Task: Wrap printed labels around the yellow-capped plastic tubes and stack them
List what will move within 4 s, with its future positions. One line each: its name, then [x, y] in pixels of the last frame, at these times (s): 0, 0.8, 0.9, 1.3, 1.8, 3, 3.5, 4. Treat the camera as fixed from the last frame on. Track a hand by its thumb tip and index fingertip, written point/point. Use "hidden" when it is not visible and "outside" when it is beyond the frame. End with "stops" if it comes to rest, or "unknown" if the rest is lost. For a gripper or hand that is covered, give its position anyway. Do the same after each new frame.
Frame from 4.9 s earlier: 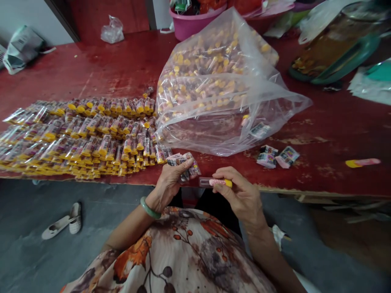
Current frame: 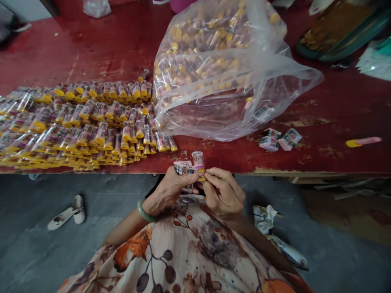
stack of printed label sleeves: [184, 170] [183, 174] [182, 173] [181, 175] [179, 176] hidden hidden [135, 202]
left hand: [202, 176]/[200, 174] [199, 177]/[201, 179] [198, 176]/[201, 180] [199, 178]/[202, 182] [197, 180]/[198, 182] unknown
right hand: [207, 179]/[204, 177] [206, 181]/[206, 183] [207, 181]/[207, 183] [207, 181]/[209, 183] [203, 184]/[203, 186] unknown

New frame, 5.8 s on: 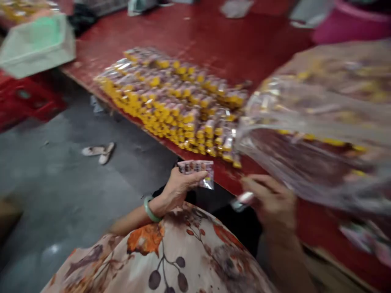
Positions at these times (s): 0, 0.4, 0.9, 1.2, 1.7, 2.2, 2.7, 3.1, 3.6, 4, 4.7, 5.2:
stack of printed label sleeves: [195, 171] [241, 177] [280, 182] [279, 185] [276, 186] [280, 195] [277, 193] [250, 181] [217, 161] [208, 159] [213, 156] [217, 156]
yellow-capped plastic tube: [244, 200] [260, 210] [326, 235] [334, 234] [304, 210] [307, 212] [302, 208] [268, 195] [254, 157] [240, 101] [232, 109] [232, 108]
left hand: [210, 172]/[205, 167] [259, 185]/[251, 180] [304, 192]/[288, 191] [310, 197]/[293, 194] [306, 201]/[286, 196] [311, 217]/[295, 211] [308, 213]/[295, 212] [272, 198]/[264, 197] [234, 164]/[229, 171] [226, 162]/[221, 169] [226, 153]/[228, 164] [231, 158]/[230, 161]
right hand: [238, 181]/[235, 180] [256, 191]/[256, 200] [333, 244]/[340, 238] [324, 241]/[356, 242] [290, 221]/[320, 218] [310, 232]/[326, 223] [301, 229]/[329, 222] [262, 206]/[283, 184] [251, 166]/[262, 141] [235, 110]/[237, 91] [233, 120]/[234, 107] [233, 115]/[232, 99]

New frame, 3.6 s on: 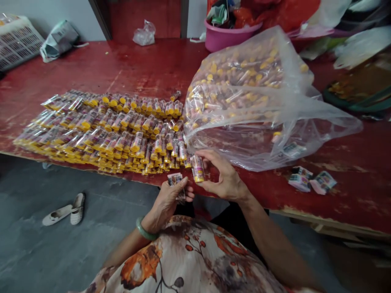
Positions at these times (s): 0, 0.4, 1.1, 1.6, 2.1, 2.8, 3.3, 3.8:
stack of printed label sleeves: [176, 181] [166, 185] [170, 179] [173, 177] [165, 156] [181, 166] [184, 170] [178, 175]
yellow-capped plastic tube: [197, 168] [174, 117] [173, 124] [173, 123] [180, 153] [197, 165] [199, 169] [193, 174]
left hand: [189, 178]/[190, 184] [180, 182]/[182, 187] [178, 171]/[186, 179] [184, 175]/[187, 176] [177, 151]/[179, 158] [198, 164]/[197, 166] [201, 168]/[199, 175] [193, 174]/[192, 182]
right hand: [200, 176]/[195, 153] [174, 126]/[168, 110] [179, 132]/[174, 122] [176, 129]/[170, 116] [189, 160]/[175, 136] [207, 175]/[200, 163] [208, 180]/[203, 169] [196, 184]/[196, 171]

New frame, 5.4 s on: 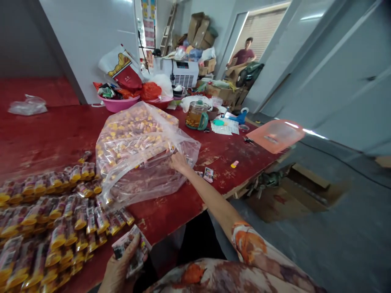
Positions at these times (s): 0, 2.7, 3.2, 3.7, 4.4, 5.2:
stack of printed label sleeves: [131, 247] hidden [176, 235] [160, 239] [122, 249] [100, 284]
yellow-capped plastic tube: hidden [204, 239] [191, 231] [174, 229] [134, 233] [83, 192]
right hand: [167, 151]/[168, 149] [212, 257]/[207, 245] [202, 242]/[199, 237] [187, 242]/[180, 238] [144, 235]/[145, 233] [80, 191]/[89, 192]

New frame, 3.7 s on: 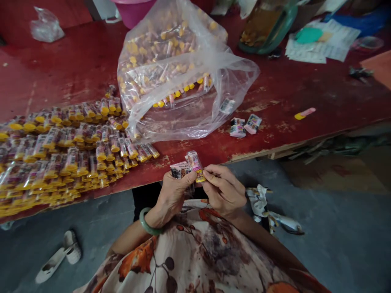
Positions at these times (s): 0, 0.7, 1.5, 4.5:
stack of printed label sleeves: [180, 171] [147, 171] [132, 187] [143, 181]
yellow-capped plastic tube: [196, 166] [156, 162] [107, 120] hidden
left hand: [198, 173]/[195, 171] [161, 167]/[159, 169] [135, 178]/[139, 175] [143, 173]/[149, 167]
right hand: [207, 179]/[202, 174] [165, 165]/[166, 164] [103, 118]/[113, 121] [168, 133]/[166, 134]

